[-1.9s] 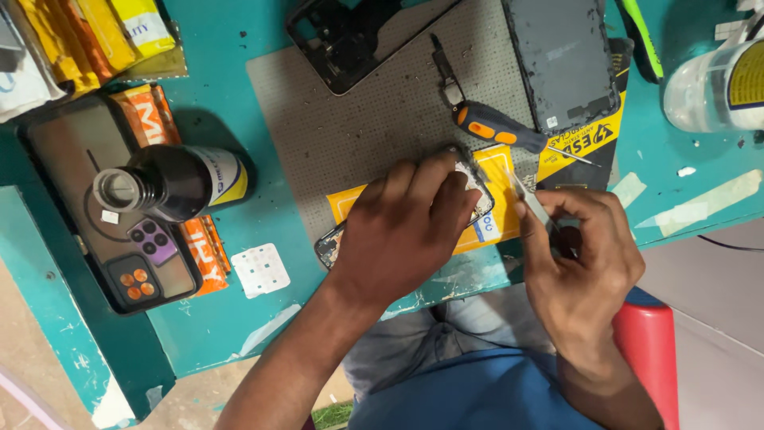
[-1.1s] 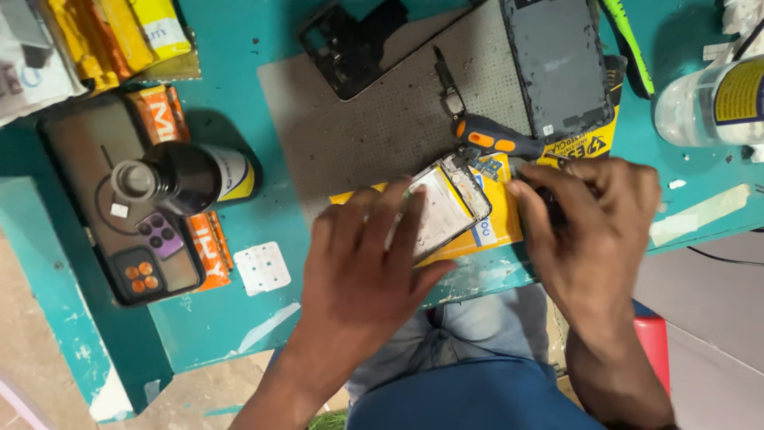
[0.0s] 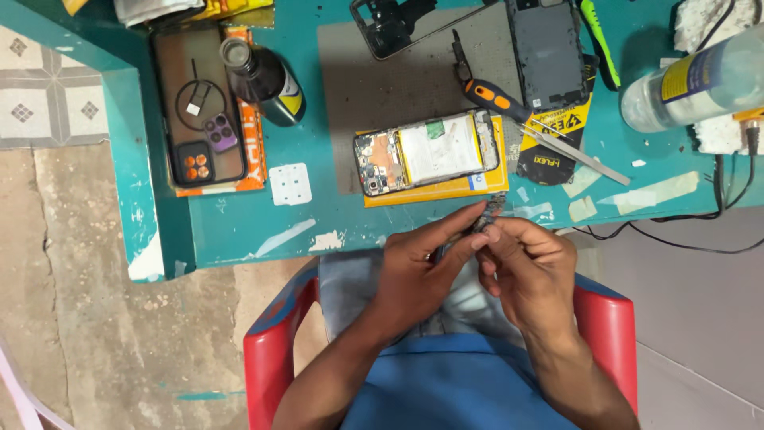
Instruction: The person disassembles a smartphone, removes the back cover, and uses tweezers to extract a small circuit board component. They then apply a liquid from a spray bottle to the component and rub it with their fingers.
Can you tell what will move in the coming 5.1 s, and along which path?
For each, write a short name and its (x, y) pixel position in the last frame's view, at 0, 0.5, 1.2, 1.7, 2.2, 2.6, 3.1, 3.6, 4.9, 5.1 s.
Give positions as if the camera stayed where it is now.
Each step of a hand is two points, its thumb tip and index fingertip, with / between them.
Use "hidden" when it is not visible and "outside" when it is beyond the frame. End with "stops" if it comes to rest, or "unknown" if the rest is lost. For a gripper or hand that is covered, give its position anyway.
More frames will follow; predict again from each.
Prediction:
small blue circuit board: (489, 215) (466, 221) (475, 249) (476, 279) (466, 264) (467, 265) (467, 264) (473, 264) (472, 271) (468, 279)
clear spray bottle: (698, 81) (698, 81) outside (563, 415) (502, 333) (495, 336) (497, 337) (509, 332) (511, 329) (516, 335)
left hand: (479, 243)/(478, 205) (453, 242)/(457, 213) (457, 271)/(466, 237) (460, 302)/(465, 269) (452, 286)/(455, 254) (456, 286)/(456, 254) (454, 286)/(458, 255) (460, 285)/(466, 257) (454, 291)/(463, 263) (455, 295)/(462, 268)
right hand: (498, 230)/(484, 230) (756, 136)/outside outside (633, 410)/(608, 302) (468, 338)/(495, 283) (461, 338)/(483, 285) (464, 333)/(489, 284) (475, 327)/(502, 272) (478, 320)/(511, 271) (480, 329)/(521, 275)

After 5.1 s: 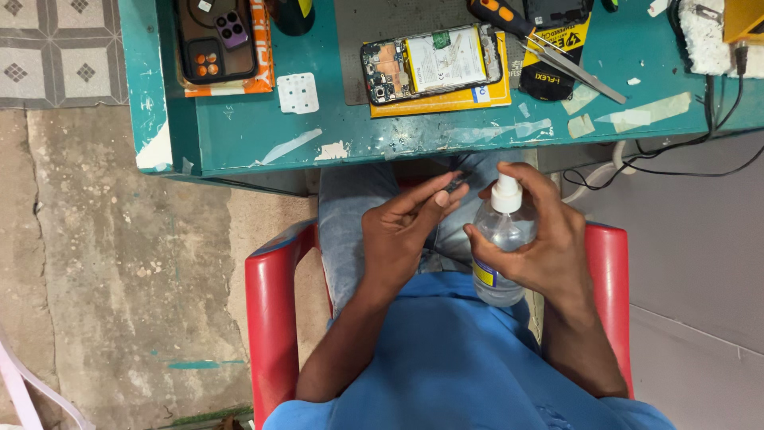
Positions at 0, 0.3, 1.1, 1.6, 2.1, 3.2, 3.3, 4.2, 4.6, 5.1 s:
small blue circuit board: (455, 185) (465, 181) (453, 179) (457, 181) (459, 178) (431, 158) (416, 159) (352, 124) (414, 199) (422, 214)
clear spray bottle: (500, 242) (500, 251) (474, 246) (484, 249) (476, 251) outside outside (689, 27) (654, 58) (654, 58)
green and black brush: (611, 5) (611, 5) (611, 5) (611, 5) (611, 5) (611, 5) (611, 5) (554, 117) (526, 171) (501, 161)
left hand: (443, 200)/(449, 177) (450, 202)/(448, 172) (446, 198)/(422, 149) (449, 201)/(428, 154) (448, 199)/(428, 151) (407, 170)/(405, 157) (397, 161)/(395, 152) (322, 96)/(359, 102) (405, 165)/(441, 162) (433, 191)/(452, 199)
right hand: (466, 229)/(505, 163) (467, 246)/(498, 180) (447, 229)/(475, 173) (454, 233)/(483, 179) (446, 236)/(470, 179) outside outside unknown

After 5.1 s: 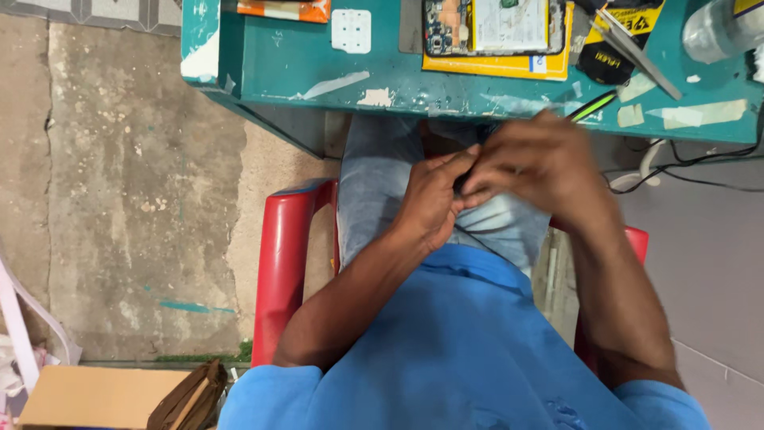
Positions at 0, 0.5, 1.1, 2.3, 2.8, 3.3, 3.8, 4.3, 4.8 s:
small blue circuit board: (457, 171) (458, 188) hidden (469, 179) (468, 184) (468, 188) (506, 159) (488, 177) (488, 189)
green and black brush: (543, 135) (549, 133) (548, 144) (555, 154) (551, 154) (557, 177) (562, 196) (577, 183) (558, 166)
left hand: (469, 153)/(487, 166) (470, 157)/(490, 165) (475, 152)/(493, 166) (470, 133)/(498, 164) (474, 139)/(501, 162) (460, 126)/(513, 163) (485, 151)/(525, 142) (491, 176)/(505, 160) (494, 181)/(513, 173)
right hand: (473, 182)/(478, 166) (479, 178)/(484, 166) (483, 185)/(490, 172) (481, 194)/(489, 180) (481, 187)/(486, 177) (501, 206)/(499, 165) (513, 178)/(521, 171) (526, 169)/(525, 145) (512, 169)/(511, 151)

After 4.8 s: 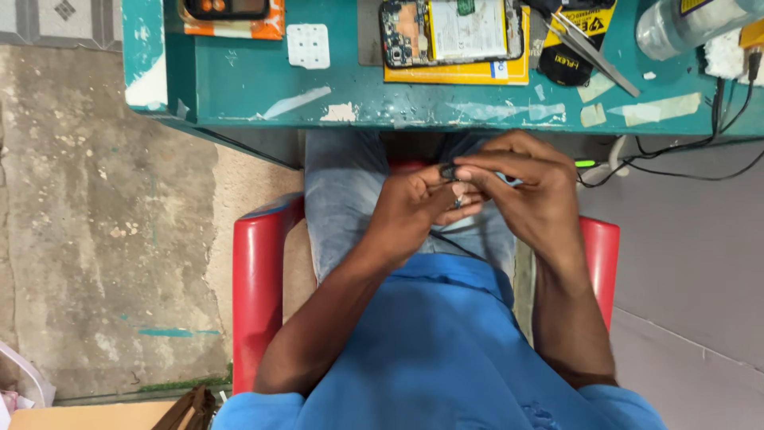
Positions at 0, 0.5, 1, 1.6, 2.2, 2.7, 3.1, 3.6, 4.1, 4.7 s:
small blue circuit board: (456, 195) (457, 185) (454, 197) (458, 201) (456, 193) (448, 209) hidden hidden hidden (435, 185)
green and black brush: (519, 168) (559, 162) (537, 145) (537, 145) (555, 141) (522, 127) (510, 123) (499, 131) (492, 138) (514, 108)
left hand: (461, 186)/(479, 177) (456, 187)/(467, 171) (459, 210)/(473, 183) (456, 211)/(469, 184) (452, 210)/(463, 178) (452, 219)/(469, 193) (444, 213)/(460, 187) (415, 167)/(443, 187) (408, 159)/(431, 187) (420, 170)/(442, 183)
right hand: (476, 174)/(473, 157) (502, 167)/(505, 148) (474, 186)/(473, 177) (470, 189)/(467, 180) (493, 178)/(494, 162) (471, 188)/(464, 190) (467, 194)/(453, 198) (455, 194)/(444, 197) (453, 194)/(446, 199) (449, 178)/(447, 184)

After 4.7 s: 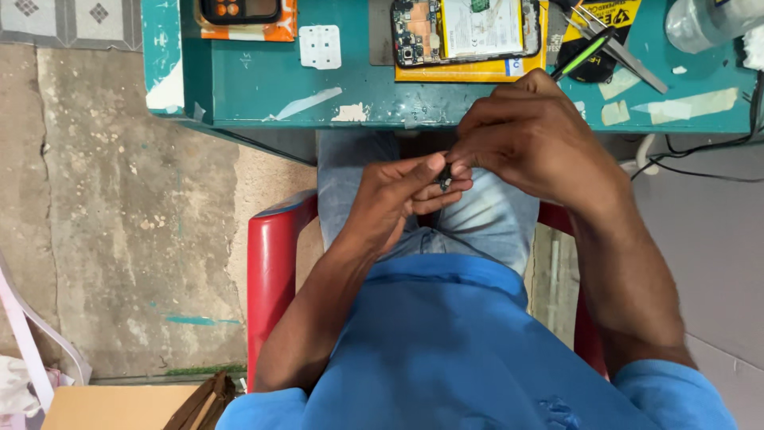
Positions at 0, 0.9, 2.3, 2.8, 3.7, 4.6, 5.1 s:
small blue circuit board: (445, 180) (441, 166) (458, 195) (450, 173) (437, 168) (442, 172) (450, 173)
green and black brush: (529, 100) (515, 160) (551, 210) (526, 172) (504, 145) (538, 150) (527, 153)
left hand: (431, 164)/(453, 178) (443, 177)/(446, 163) (429, 185)/(468, 163) (432, 176)/(453, 160) (419, 168)/(446, 164) (425, 169)/(447, 163) (432, 175)/(456, 167)
right hand: (460, 173)/(458, 179) (473, 177)/(475, 158) (488, 198)/(485, 186) (465, 184)/(462, 147) (440, 182)/(444, 172) (474, 170)/(485, 153) (459, 184)/(461, 173)

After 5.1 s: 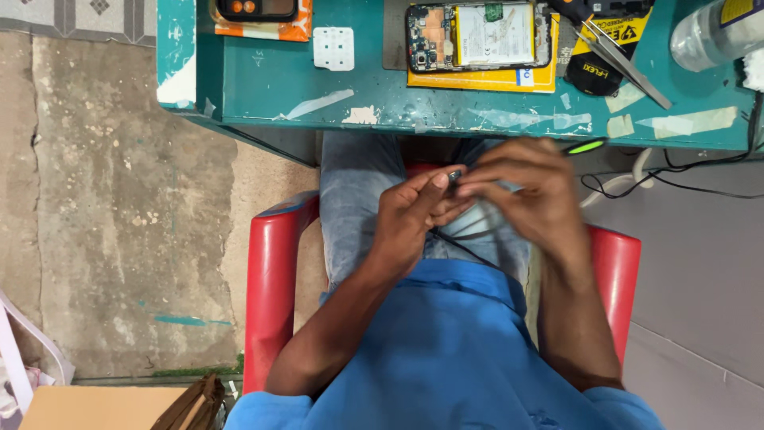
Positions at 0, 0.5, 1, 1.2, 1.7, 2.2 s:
small blue circuit board: (454, 178) (452, 181) (450, 183) (456, 185) (440, 193) (456, 187)
green and black brush: (531, 160) (535, 155) (554, 167) (532, 169) (516, 165) (532, 167)
left hand: (436, 179)/(459, 171) (436, 187)/(463, 185) (430, 176)/(453, 172) (435, 178)/(462, 174) (421, 174)/(459, 178) (436, 182)/(463, 171)
right hand: (462, 189)/(465, 178) (465, 186)/(469, 176) (490, 176)/(501, 160) (468, 195)/(478, 177) (452, 186)/(452, 176) (473, 174)/(476, 161)

